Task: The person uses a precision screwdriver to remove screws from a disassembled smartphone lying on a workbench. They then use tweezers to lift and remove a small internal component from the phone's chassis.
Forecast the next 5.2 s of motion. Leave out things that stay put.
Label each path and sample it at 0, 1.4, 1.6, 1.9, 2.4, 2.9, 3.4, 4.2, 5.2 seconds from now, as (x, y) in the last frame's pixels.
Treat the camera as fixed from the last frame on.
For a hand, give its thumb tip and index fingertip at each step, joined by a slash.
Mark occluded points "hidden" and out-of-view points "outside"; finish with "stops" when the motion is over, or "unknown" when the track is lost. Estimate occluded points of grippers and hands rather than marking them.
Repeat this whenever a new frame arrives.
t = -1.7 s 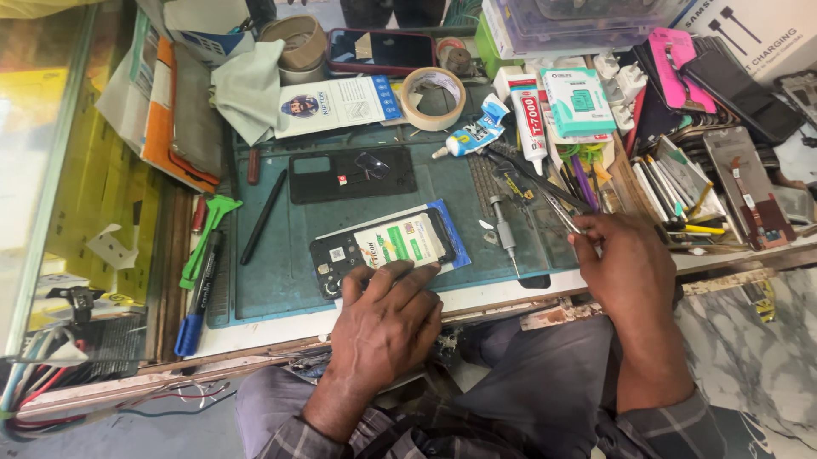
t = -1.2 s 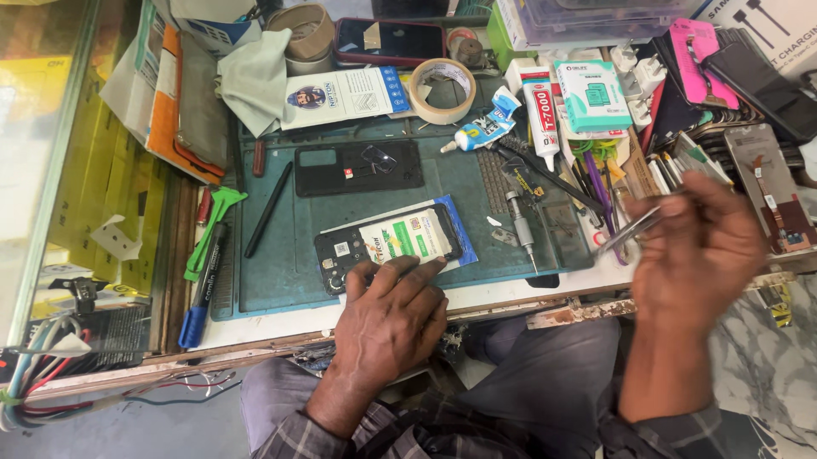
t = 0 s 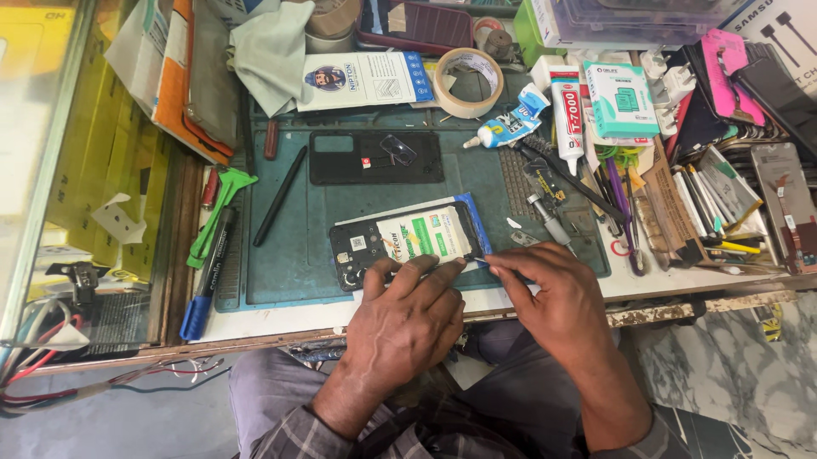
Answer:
silver precision screwdriver: (551, 224) (551, 224) (551, 224) hidden hidden hidden (589, 236) (577, 322) (630, 287)
metal tweezers: (498, 261) (502, 265) (502, 261) (547, 223) (538, 209) (521, 226) stops
left hand: (460, 310)/(450, 299) (462, 310)/(453, 298) (461, 310)/(452, 299) (464, 310)/(455, 301) (470, 310)/(465, 298) (457, 326)/(450, 319) (458, 355)/(453, 350) (454, 328)/(460, 329) outside/(57, 12)
right hand: (494, 270)/(491, 256) (490, 269)/(489, 253) (493, 263)/(493, 247) (531, 225)/(536, 205) (535, 216)/(541, 203) (537, 225)/(542, 212) (575, 235)/(588, 202) (549, 331)/(549, 277) (613, 295)/(614, 261)

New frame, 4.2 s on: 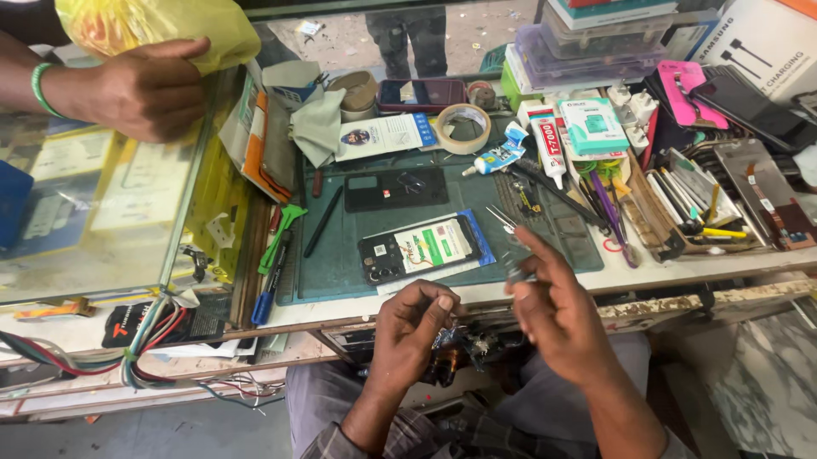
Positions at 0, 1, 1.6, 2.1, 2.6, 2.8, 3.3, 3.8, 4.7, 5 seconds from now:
silver precision screwdriver: (521, 270) (565, 245) (605, 257) (559, 280) (525, 285) (523, 285) (524, 292) (525, 271) (492, 225) (488, 225)
left hand: (445, 300)/(452, 304) (212, 105)/(194, 115) outside (458, 304)/(468, 312) (464, 309)/(479, 326) (466, 311)/(479, 328) (478, 322)/(481, 334) (465, 297)/(482, 310) (438, 270)/(399, 222) (437, 267)/(397, 220)
right hand: (515, 292)/(512, 251) (567, 262)/(566, 237) (580, 260)/(592, 231) (546, 294)/(586, 250) (511, 301)/(555, 246) (510, 302)/(551, 248) (506, 312)/(543, 255) (511, 288)/(547, 232) (487, 247)/(510, 199) (485, 248)/(505, 198)

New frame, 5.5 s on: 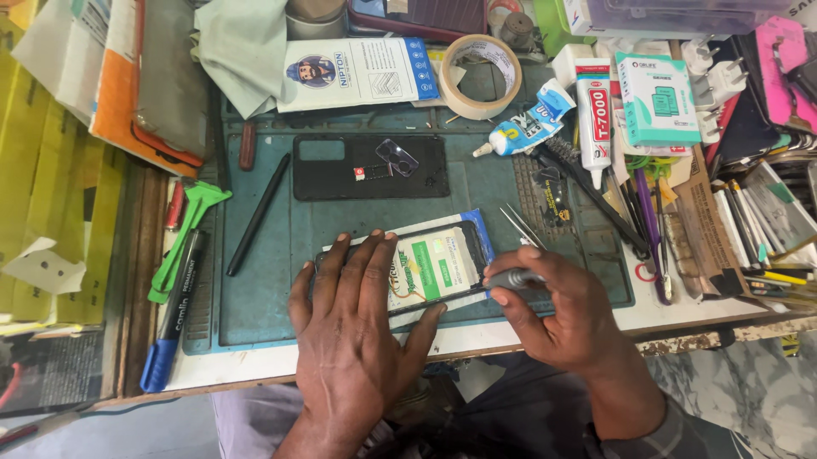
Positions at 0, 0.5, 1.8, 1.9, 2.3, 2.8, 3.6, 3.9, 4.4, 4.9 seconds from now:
silver precision screwdriver: (513, 279) (505, 286) (514, 287) (512, 280) (522, 283) (557, 273) (569, 314) (562, 317) (572, 327) (566, 332)
left hand: (434, 311)/(381, 238) (433, 317)/(382, 244) (433, 316)/(382, 245) (433, 315)/(383, 245) (435, 317)/(385, 246) (438, 316)/(387, 246) (480, 352)/(479, 319) (482, 346)/(482, 333) (481, 340)/(480, 338) (476, 331)/(479, 336)
right hand: (497, 294)/(523, 244) (484, 301)/(500, 253) (497, 300)/(518, 252) (497, 299)/(516, 246) (502, 292)/(539, 250) (530, 282)/(600, 231) (547, 331)/(619, 277) (539, 337)/(611, 279) (550, 340)/(631, 296) (546, 344)/(626, 304)

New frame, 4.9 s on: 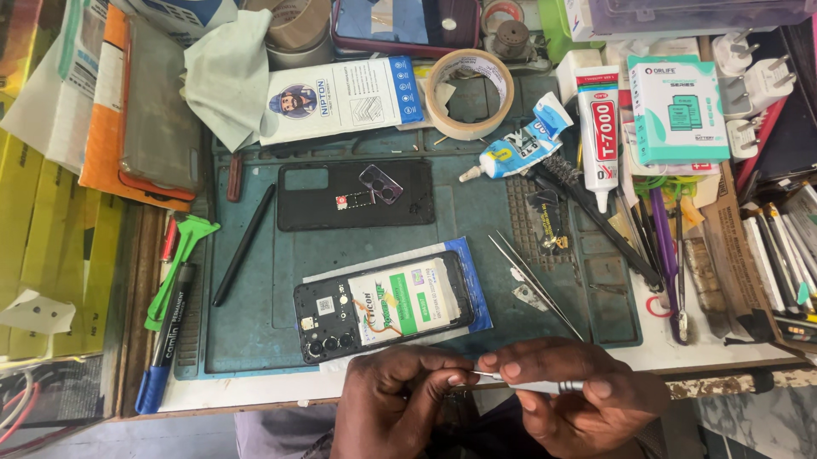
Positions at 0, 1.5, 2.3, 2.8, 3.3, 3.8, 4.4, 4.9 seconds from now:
silver precision screwdriver: (543, 384) (528, 244) (482, 236) (461, 248) (522, 223) (539, 217) (543, 218) (560, 231)
left hand: (458, 371)/(462, 375) (464, 378)/(436, 318) (495, 390)/(443, 290) (493, 387)/(442, 290) (489, 384)/(443, 290) (425, 346)/(395, 256) (428, 345)/(392, 253) (429, 372)/(397, 284)
right hand: (527, 390)/(600, 363) (508, 259)/(561, 206) (464, 249)/(484, 195) (458, 269)/(453, 214) (494, 240)/(537, 181) (511, 233)/(569, 174) (518, 233)/(584, 174) (540, 243)/(609, 175)

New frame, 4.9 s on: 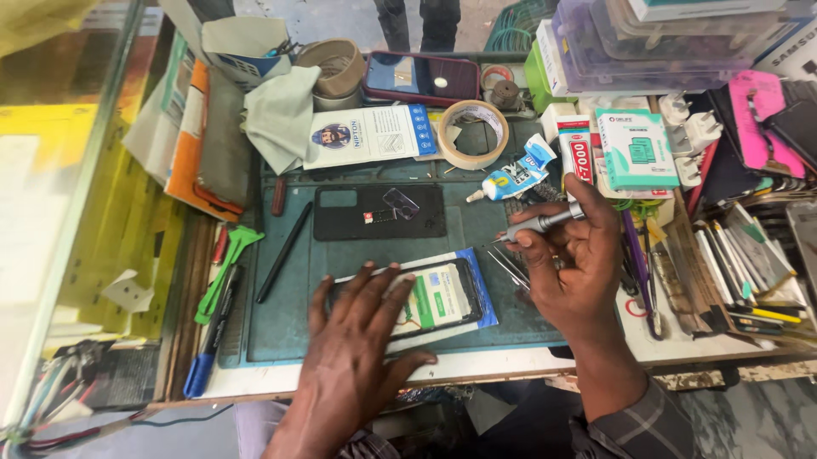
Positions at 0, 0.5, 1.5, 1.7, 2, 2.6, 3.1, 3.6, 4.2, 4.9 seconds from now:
silver precision screwdriver: (536, 224) (514, 252) (503, 255) (499, 255) (490, 259) (483, 261) (489, 265) (502, 273) (566, 271) (585, 350)
left hand: (432, 356)/(404, 278) (454, 339)/(415, 272) (433, 320)/(406, 266) (433, 319)/(407, 267) (433, 320)/(410, 266) (436, 320)/(411, 266) (440, 325)/(414, 270) (442, 330)/(415, 274) (452, 330)/(443, 286) (482, 355)/(482, 356)
right hand: (521, 236)/(569, 179) (498, 266)/(526, 214) (494, 274)/(517, 219) (490, 273)/(512, 218) (478, 278)/(495, 223) (480, 275)/(483, 227) (478, 277)/(487, 226) (478, 283)/(491, 228) (544, 278)/(587, 234) (584, 357)/(639, 309)

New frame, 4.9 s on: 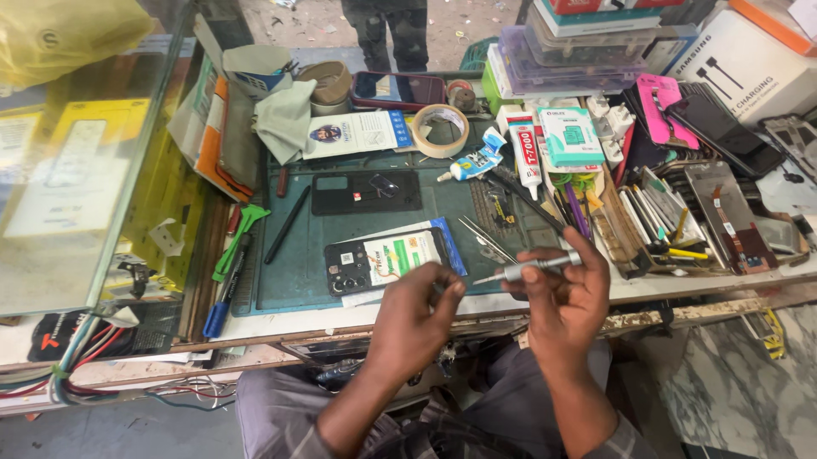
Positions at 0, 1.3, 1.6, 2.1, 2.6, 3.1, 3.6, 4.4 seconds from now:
silver precision screwdriver: (529, 268) (481, 321) (477, 318) (471, 296) (385, 258) (360, 265) (360, 259) (390, 260)
left hand: (453, 288)/(454, 291) (419, 324)/(428, 324) (416, 323)/(426, 319) (387, 316)/(398, 297) (351, 308)/(311, 249) (351, 306)/(310, 250) (349, 303)/(313, 248) (354, 301)/(316, 247)
right hand: (528, 272)/(564, 231) (473, 330)/(521, 291) (469, 325)/(518, 287) (459, 304)/(500, 259) (381, 269)/(381, 218) (363, 279)/(348, 231) (352, 281)/(341, 237) (385, 269)/(381, 223)

